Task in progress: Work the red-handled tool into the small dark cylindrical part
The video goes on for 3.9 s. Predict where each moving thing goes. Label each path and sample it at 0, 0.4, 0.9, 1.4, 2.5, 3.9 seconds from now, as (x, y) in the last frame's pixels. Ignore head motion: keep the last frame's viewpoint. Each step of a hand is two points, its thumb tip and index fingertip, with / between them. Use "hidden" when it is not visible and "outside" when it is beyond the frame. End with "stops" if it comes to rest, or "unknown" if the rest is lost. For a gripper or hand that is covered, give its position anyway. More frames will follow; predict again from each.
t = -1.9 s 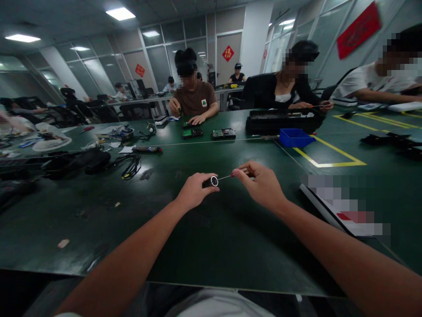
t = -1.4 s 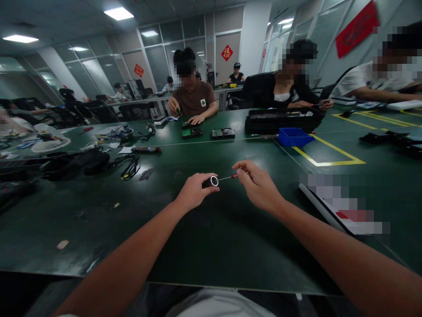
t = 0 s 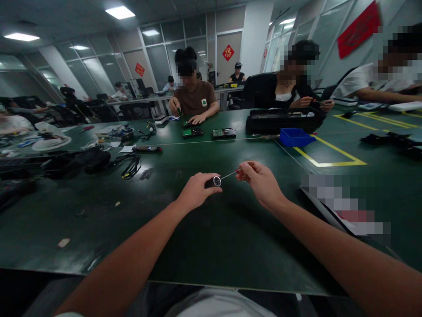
dark cylinder with silver rim: (214, 182) (213, 182) (211, 181) (213, 181) (206, 174) (193, 167)
small dark insert piece: hidden hidden hidden hidden (220, 181) (190, 180)
left hand: (221, 190)/(220, 177) (220, 190)/(219, 178) (219, 189)/(218, 177) (219, 188)/(221, 174) (212, 177)/(212, 168) (198, 161)/(202, 159)
right hand: (241, 163)/(238, 168) (237, 171)/(237, 174) (238, 170)/(232, 171) (245, 160)/(242, 167) stops

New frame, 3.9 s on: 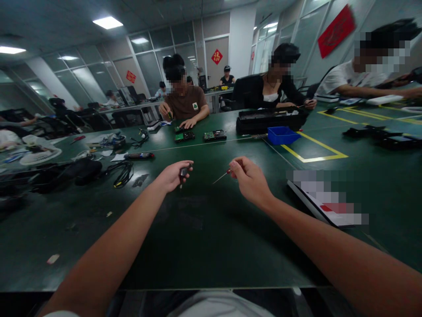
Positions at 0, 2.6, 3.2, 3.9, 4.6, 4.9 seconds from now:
red-handled screwdriver: (228, 173) (225, 176) (224, 174) (227, 182) (223, 175) (223, 177)
dark cylinder with silver rim: (184, 172) hidden (36, 210) (197, 176) (206, 185) (207, 186)
right hand: (232, 162)/(229, 168) (228, 165)/(225, 172) (227, 165)/(225, 172) (224, 170)/(227, 178) (227, 169)/(225, 170) (224, 171)/(227, 175)

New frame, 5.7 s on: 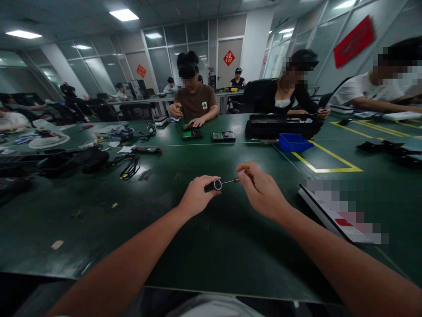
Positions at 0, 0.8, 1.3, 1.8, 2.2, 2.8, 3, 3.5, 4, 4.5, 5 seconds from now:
red-handled screwdriver: (235, 180) (238, 174) (235, 177) (235, 175) (235, 176) (235, 175) (234, 175) (235, 178) (241, 173) (237, 175) (235, 175)
right hand: (239, 174)/(235, 172) (248, 161)/(243, 168) (239, 169)/(236, 172) (241, 168)/(237, 172) (241, 168)/(237, 172) (241, 168)/(237, 171) (240, 167)/(237, 172) (240, 170)/(236, 173) (249, 161)/(247, 168) (244, 166)/(240, 171) (241, 168)/(238, 173)

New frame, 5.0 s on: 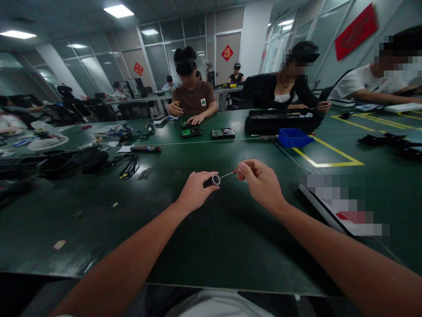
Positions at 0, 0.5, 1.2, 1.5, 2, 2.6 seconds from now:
red-handled screwdriver: (234, 172) (233, 175) (236, 174) (240, 169) (243, 164) (248, 160)
dark cylinder with silver rim: (213, 180) (212, 182) (213, 181) (212, 177) (208, 174) (229, 184)
left hand: (218, 187)/(219, 174) (217, 187)/(219, 175) (218, 188)/(220, 175) (217, 183)/(219, 169) (213, 178)/(214, 165) (237, 188)/(236, 182)
right hand: (240, 164)/(237, 169) (238, 172)/(234, 171) (239, 167)/(236, 164) (248, 158)/(244, 165) (256, 155)/(249, 160) (263, 151)/(256, 155)

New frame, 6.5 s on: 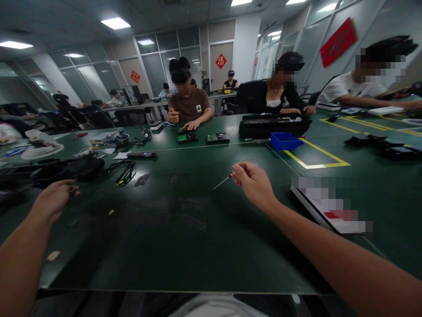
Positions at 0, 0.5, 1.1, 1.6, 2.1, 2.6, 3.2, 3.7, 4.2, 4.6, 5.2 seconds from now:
dark cylinder with silver rim: hidden (182, 179) (206, 186) stops
right hand: (234, 166)/(231, 172) (227, 175)/(224, 175) (234, 170)/(230, 171) (233, 170)/(230, 170) (235, 167)/(233, 172) (230, 172)/(236, 182) (231, 176)/(227, 173) (236, 165)/(233, 169) (237, 165)/(235, 170) (235, 167)/(233, 170) (231, 174)/(228, 177)

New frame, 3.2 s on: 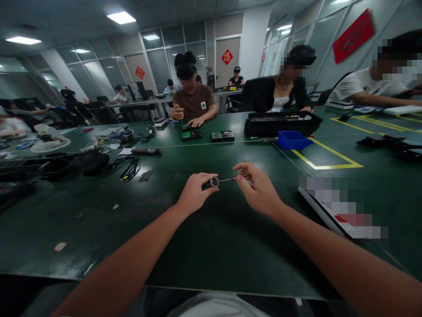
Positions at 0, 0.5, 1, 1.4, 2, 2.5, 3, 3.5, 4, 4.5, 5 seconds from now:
right hand: (236, 174)/(232, 171) (242, 163)/(239, 167) (243, 163)/(240, 168) (241, 165)/(238, 168) (236, 172)/(233, 175) (239, 171)/(234, 169) (246, 160)/(243, 168) (240, 165)/(237, 170) (240, 167)/(238, 171) (241, 169)/(238, 171) (244, 166)/(241, 169)

